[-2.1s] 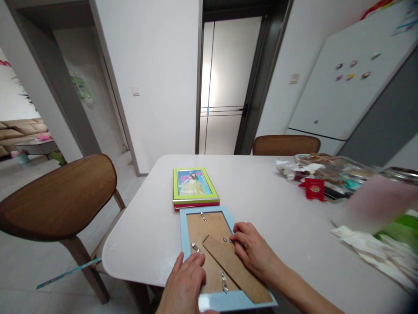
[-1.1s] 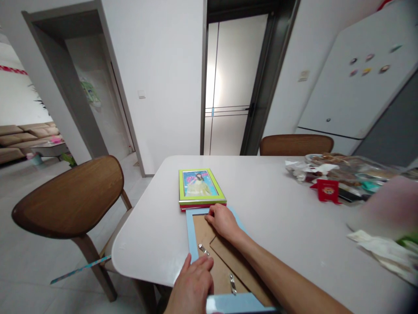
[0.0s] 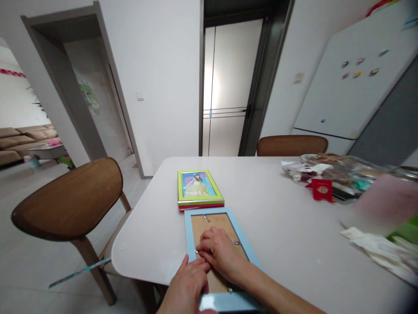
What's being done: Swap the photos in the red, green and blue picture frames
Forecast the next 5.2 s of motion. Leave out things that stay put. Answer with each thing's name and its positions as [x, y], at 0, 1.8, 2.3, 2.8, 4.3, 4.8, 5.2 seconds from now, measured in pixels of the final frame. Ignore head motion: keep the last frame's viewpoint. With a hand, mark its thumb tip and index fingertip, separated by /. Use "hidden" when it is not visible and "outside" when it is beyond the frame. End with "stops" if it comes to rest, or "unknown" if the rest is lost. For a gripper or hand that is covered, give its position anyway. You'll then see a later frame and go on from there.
light blue picture frame: [220, 254] [255, 240] [290, 223] [281, 224] stops
green picture frame: [199, 186] [199, 186] [199, 186] [199, 186] [204, 259] [210, 260] [210, 259]
right hand: [200, 250]/[197, 254] [265, 256]/[246, 250] [306, 226]/[306, 215] [301, 221]/[295, 213] [228, 251]/[225, 223] [232, 253]/[223, 236] [224, 240]/[218, 240]

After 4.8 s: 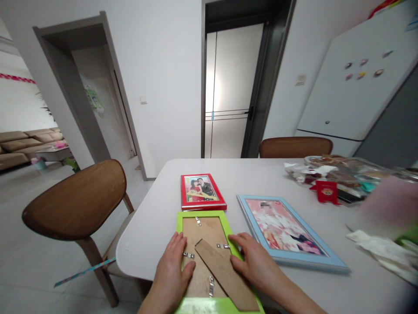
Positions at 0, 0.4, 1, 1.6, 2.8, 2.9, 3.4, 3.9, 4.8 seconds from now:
green picture frame: [213, 260] [213, 259] [211, 258] [214, 257] [211, 256] [211, 256] [217, 257] [222, 257] [223, 255]
brown backing board of the green frame: [213, 258] [211, 257] [211, 257] [211, 257] [211, 257] [209, 256] [172, 243] [155, 253] [145, 254]
photo of a woman in a pale gown: [203, 185] [203, 185] [203, 185] [203, 185] [203, 185] [203, 185] [203, 185] [203, 185] [177, 254]
left hand: [187, 260]/[187, 239] [185, 261]/[186, 239] [181, 268]/[185, 238] [183, 265]/[186, 237] [185, 260]/[184, 235] [188, 256]/[184, 234] [159, 237]/[163, 240] [147, 245]/[140, 232] [154, 268]/[153, 247]
right hand: [235, 253]/[226, 237] [227, 241]/[221, 241] [186, 248]/[187, 251] [199, 222]/[196, 221] [219, 267]/[208, 250] [221, 265]/[209, 248] [228, 242]/[223, 227] [241, 240]/[235, 219] [241, 239]/[235, 223]

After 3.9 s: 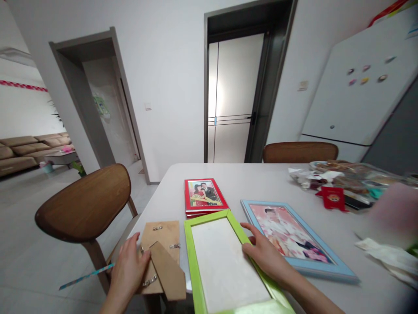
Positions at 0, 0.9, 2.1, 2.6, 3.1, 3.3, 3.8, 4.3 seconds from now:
brown backing board of the green frame: [160, 256] [153, 255] [153, 255] [153, 255] [153, 255] [155, 255] [164, 245] [229, 259]
photo of a woman in a pale gown: [225, 263] [182, 258] [193, 241] [233, 259] [226, 258] [226, 258] [226, 258] hidden
left hand: [152, 248]/[146, 235] [160, 271]/[158, 251] [176, 247]/[177, 234] [207, 292]/[208, 259] [209, 298]/[214, 268] [180, 304]/[184, 264] [150, 278]/[156, 260] [228, 303]/[230, 289]
right hand: [246, 246]/[239, 224] [246, 245]/[239, 229] [219, 243]/[208, 238] [242, 238]/[227, 225] [235, 238]/[234, 234] [231, 238]/[230, 229] [176, 270]/[176, 243] [260, 296]/[249, 273]

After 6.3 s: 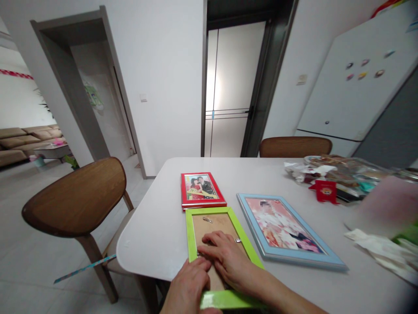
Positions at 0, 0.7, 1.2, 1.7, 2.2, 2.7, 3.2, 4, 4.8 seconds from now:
green picture frame: [221, 254] [222, 254] [222, 253] [222, 258] [221, 258] [236, 241] [277, 212] [285, 222] [285, 222]
brown backing board of the green frame: [219, 251] [219, 251] [219, 251] [219, 251] [219, 251] [235, 240] hidden hidden hidden
photo of a woman in a pale gown: hidden hidden hidden hidden hidden hidden [275, 210] [284, 220] [284, 220]
red picture frame: [202, 188] [202, 188] [202, 188] [202, 188] [202, 188] [202, 188] [202, 188] [202, 188] [198, 215]
photo of a couple in red dress and dark suit: [202, 188] [202, 188] [202, 188] [202, 188] [202, 188] [202, 188] [202, 188] [202, 188] [202, 215]
left hand: outside/[213, 289] outside/[213, 288] outside/[213, 288] outside/[211, 274] [208, 294]/[212, 279] [242, 298]/[233, 281] [275, 239]/[249, 206] [215, 218]/[209, 208] [196, 236]/[190, 221]
right hand: [212, 255]/[200, 254] [231, 271]/[216, 264] [208, 215]/[210, 218] [208, 217]/[210, 218] [207, 214]/[210, 217] [252, 231]/[241, 230] [292, 216]/[287, 205] [242, 210]/[236, 200] [203, 247]/[198, 224]

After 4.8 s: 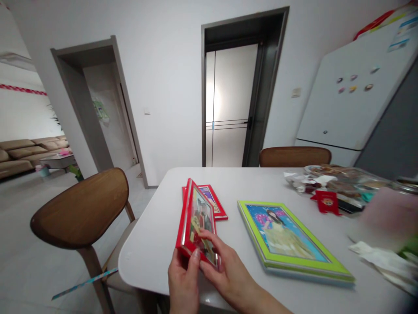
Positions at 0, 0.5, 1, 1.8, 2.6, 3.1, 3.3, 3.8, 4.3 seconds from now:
red picture frame: [199, 226] [215, 263] [214, 273] [215, 273] [217, 269] [218, 270] [216, 270] [219, 271] [218, 267]
brown backing board of the red frame: hidden [214, 262] [214, 270] [214, 269] [214, 269] [214, 269] [214, 267] [192, 250] [156, 260]
photo of a couple in red dress and dark suit: [203, 226] hidden hidden hidden hidden hidden hidden hidden [217, 264]
left hand: [197, 248]/[191, 232] outside/[247, 294] [195, 285]/[191, 253] [186, 273]/[184, 249] [187, 273]/[185, 247] [187, 272]/[185, 247] [188, 271]/[185, 247] [176, 246]/[179, 246] [143, 252]/[139, 244]
right hand: [204, 259]/[199, 236] [235, 260]/[227, 242] [236, 265]/[228, 254] [192, 257]/[191, 261] [208, 249]/[200, 240] [215, 289]/[209, 280] [219, 277]/[213, 260] [216, 252]/[212, 237] [238, 252]/[231, 231]

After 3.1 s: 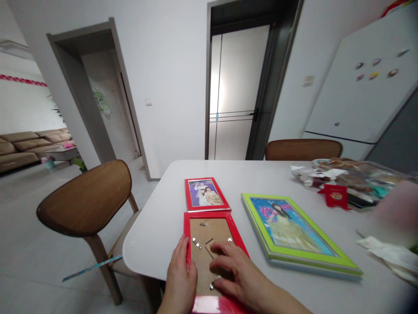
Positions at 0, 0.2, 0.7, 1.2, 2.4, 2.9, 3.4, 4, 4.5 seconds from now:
brown backing board of the red frame: [218, 257] [216, 257] [195, 241] [159, 249] [151, 248] stops
photo of a couple in red dress and dark suit: hidden hidden hidden [219, 254] [183, 254] [183, 251] [201, 240] [225, 251] [224, 256]
left hand: [190, 261]/[188, 237] [190, 260]/[187, 237] [179, 236]/[182, 237] [146, 241]/[142, 233] [159, 272]/[159, 255] [179, 289]/[191, 253] [187, 247]/[185, 233] [208, 292]/[214, 262] [196, 298]/[199, 261]
right hand: [217, 278]/[211, 269] [221, 267]/[215, 250] [220, 242]/[215, 229] [241, 243]/[234, 223] [242, 244]/[237, 236] [195, 243]/[198, 220] [218, 230]/[212, 218] [233, 232]/[221, 219] [231, 234]/[233, 225]

